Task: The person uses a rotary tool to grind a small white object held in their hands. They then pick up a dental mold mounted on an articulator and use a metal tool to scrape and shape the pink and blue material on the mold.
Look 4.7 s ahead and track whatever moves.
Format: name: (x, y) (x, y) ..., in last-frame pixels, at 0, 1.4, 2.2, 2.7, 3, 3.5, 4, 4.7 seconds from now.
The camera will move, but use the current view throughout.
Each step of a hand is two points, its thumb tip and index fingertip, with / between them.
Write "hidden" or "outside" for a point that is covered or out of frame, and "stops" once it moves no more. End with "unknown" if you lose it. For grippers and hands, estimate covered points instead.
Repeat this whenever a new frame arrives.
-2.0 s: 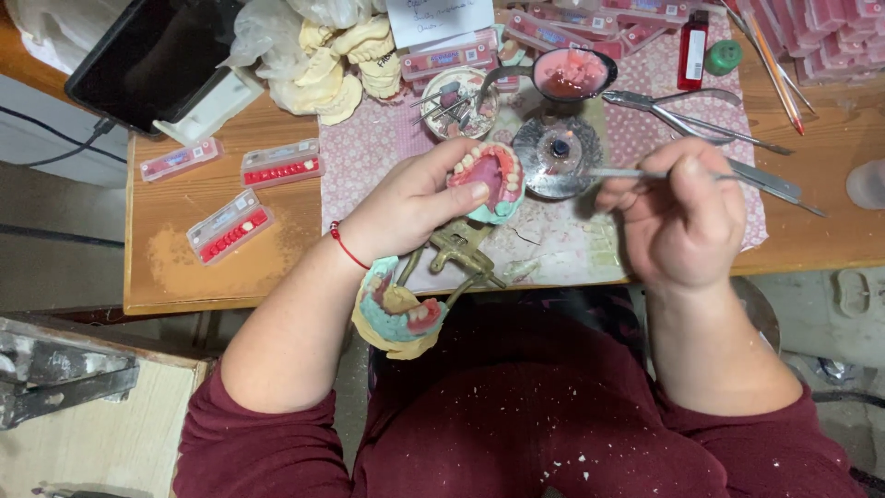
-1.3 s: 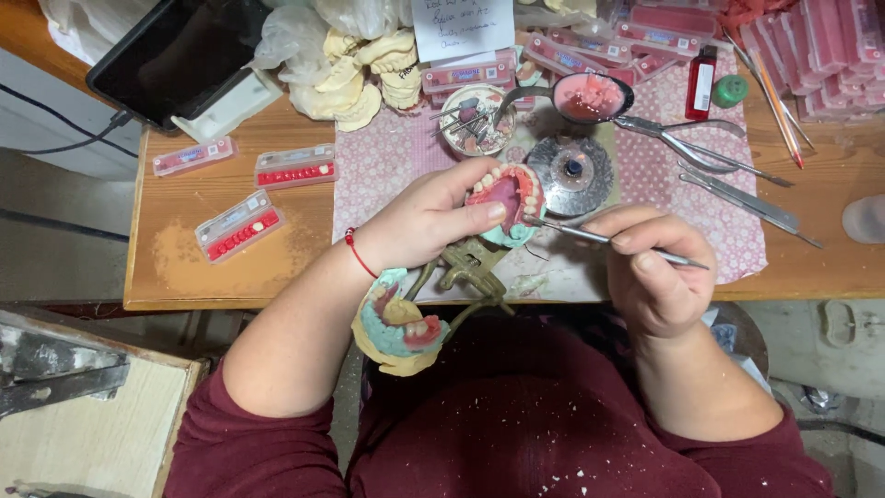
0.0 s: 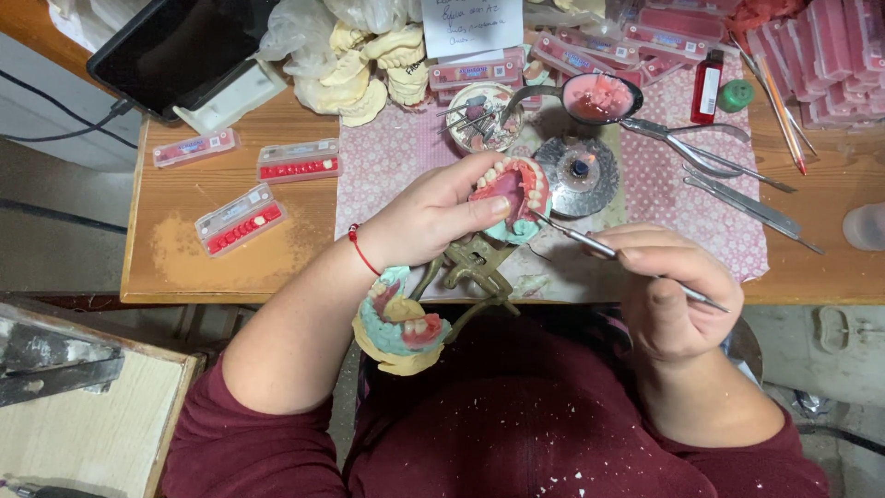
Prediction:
dental molds on brass articulator: (467, 260) (468, 260) (468, 260) (473, 253) (473, 253) (472, 253) (472, 245) (473, 184)
slim metal wax spatula: (625, 257) (642, 256) (714, 150) (737, 155) (728, 150) (717, 162) (729, 178) (674, 201)
left hand: (507, 205)/(523, 185) (505, 206)/(519, 192) (505, 200)/(523, 180) (501, 194)/(513, 179) (501, 194)/(513, 180) (501, 193)/(511, 182) (494, 185)/(508, 160) (453, 145)/(435, 107)
right hand: (656, 285)/(624, 263) (674, 274)/(639, 254) (746, 153)/(711, 139) (767, 155)/(731, 149) (768, 143)/(720, 140) (722, 164)/(699, 152) (725, 232)/(723, 169) (603, 251)/(596, 239)

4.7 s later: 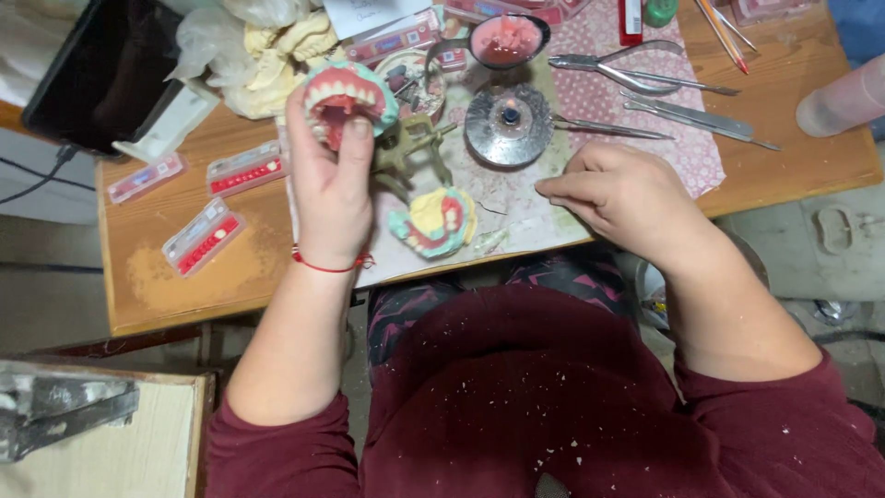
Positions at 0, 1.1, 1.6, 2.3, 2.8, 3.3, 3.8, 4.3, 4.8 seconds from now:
dental molds on brass articulator: (394, 155) (354, 189) (344, 188) (347, 188) (350, 191) (350, 193) (345, 188) stops
left hand: (359, 120)/(339, 88) (350, 193)/(322, 159) (352, 199)/(323, 159) (352, 198)/(324, 160) (359, 205)/(324, 162) (358, 213)/(322, 165) (352, 201)/(318, 159) stops
right hand: (552, 196)/(542, 186) (367, 165)/(360, 160) (348, 193)/(344, 172) (347, 188)/(352, 182) (356, 194)/(356, 191) (358, 196)/(359, 201) (345, 191)/(352, 179) (344, 187)/(345, 183) (353, 189)/(347, 187)

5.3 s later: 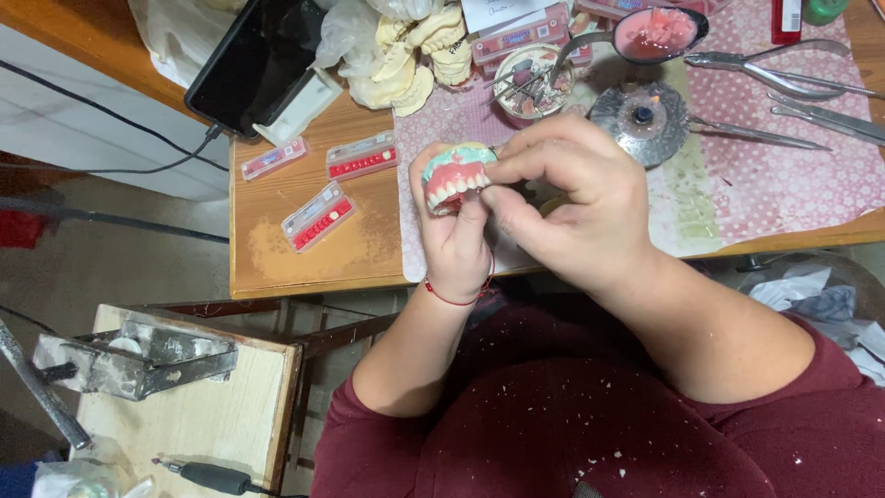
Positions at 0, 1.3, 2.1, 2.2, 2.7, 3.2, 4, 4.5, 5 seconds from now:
dental molds on brass articulator: (466, 178) (497, 192) (461, 179) (449, 173) (488, 190) (503, 174) (497, 184) (537, 224) (559, 223)
left hand: (475, 194)/(444, 150) (461, 161)/(438, 134) (428, 134)/(402, 112) (408, 133)/(384, 114) (451, 153)/(421, 128) (468, 147)/(431, 120) (490, 155)/(435, 92) (542, 197)/(520, 153) (510, 228)/(544, 152)
right hand: (485, 185)/(495, 175) (793, 119)/(801, 131) outside outside (632, 269)/(682, 176) outside (591, 272)/(597, 203) (565, 297)/(567, 209) (562, 287)/(589, 209)

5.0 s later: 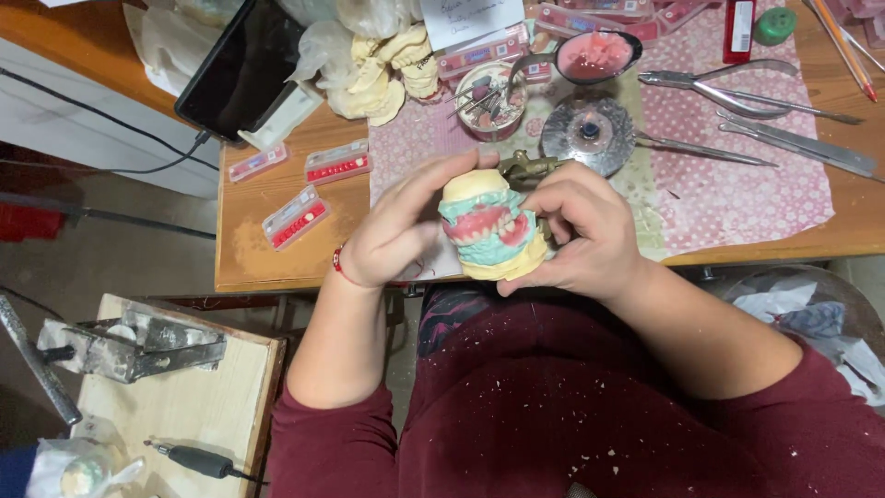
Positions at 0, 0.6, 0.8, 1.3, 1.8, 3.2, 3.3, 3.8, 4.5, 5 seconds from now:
left hand: (445, 227)/(478, 158) (508, 269)/(460, 181) (511, 266)/(464, 188) (512, 265)/(463, 194) (512, 271)/(465, 186) (511, 267)/(462, 181) (510, 266)/(461, 180) (511, 267)/(459, 180) (510, 270)/(459, 184) (505, 266)/(447, 178)
right hand: (497, 285)/(527, 213) (491, 291)/(516, 216) (482, 292)/(517, 215) (481, 290)/(520, 216) (487, 283)/(515, 219) (490, 275)/(508, 218) (491, 275)/(505, 221) (487, 275)/(498, 221) (487, 276)/(512, 213) (505, 263)/(536, 213)

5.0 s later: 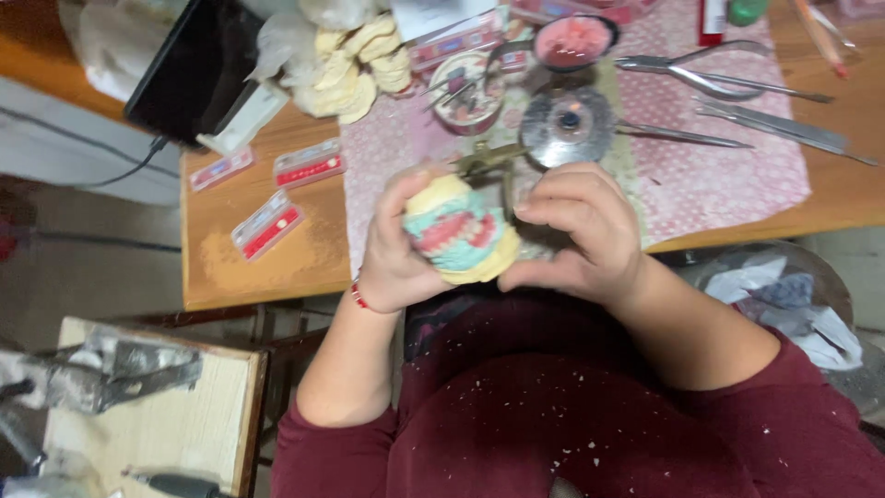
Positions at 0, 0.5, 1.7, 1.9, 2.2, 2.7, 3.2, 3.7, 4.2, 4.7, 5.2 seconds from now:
dental molds on brass articulator: (463, 227) (419, 219) (454, 178) (458, 173) (460, 179) (460, 182) (470, 188) (477, 195) stops
slim metal wax spatula: (683, 136) (705, 136) (689, 61) (672, 56) (685, 58) (686, 91) (666, 102) (626, 138) (593, 150) (597, 150) (599, 156)
left hand: (494, 266)/(428, 179) (452, 287)/(373, 168) (407, 188)/(432, 125) (409, 180)/(435, 123) (412, 188)/(435, 128) (413, 188)/(433, 130) (424, 189)/(446, 132) (428, 184)/(455, 139) stops
right hand: (494, 265)/(523, 212) (727, 134)/(700, 130) (700, 50)/(680, 58) (692, 49)/(673, 55) (711, 52)/(686, 60) (709, 85)/(690, 89) (694, 97)/(675, 98) (664, 128)/(641, 131) (632, 151)/(613, 145) (638, 146)/(612, 144) (649, 152)/(615, 150)

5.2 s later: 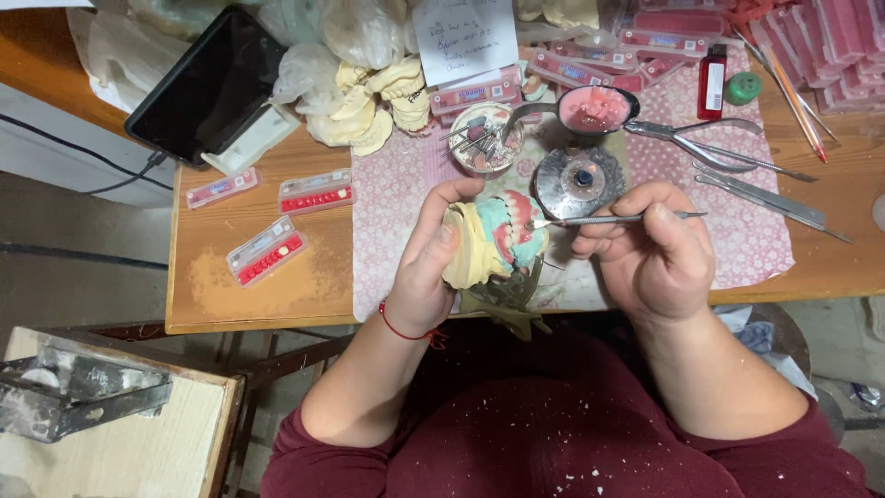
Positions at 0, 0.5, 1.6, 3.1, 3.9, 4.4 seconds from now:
slim metal wax spatula: (619, 219) (661, 184) (682, 183) (630, 240) (622, 228) (619, 224)
right hand: (661, 216)/(627, 209) (700, 178)/(665, 174) (685, 172)/(657, 168) (647, 247)/(621, 237) (649, 227)/(613, 220) (651, 220)/(611, 216)

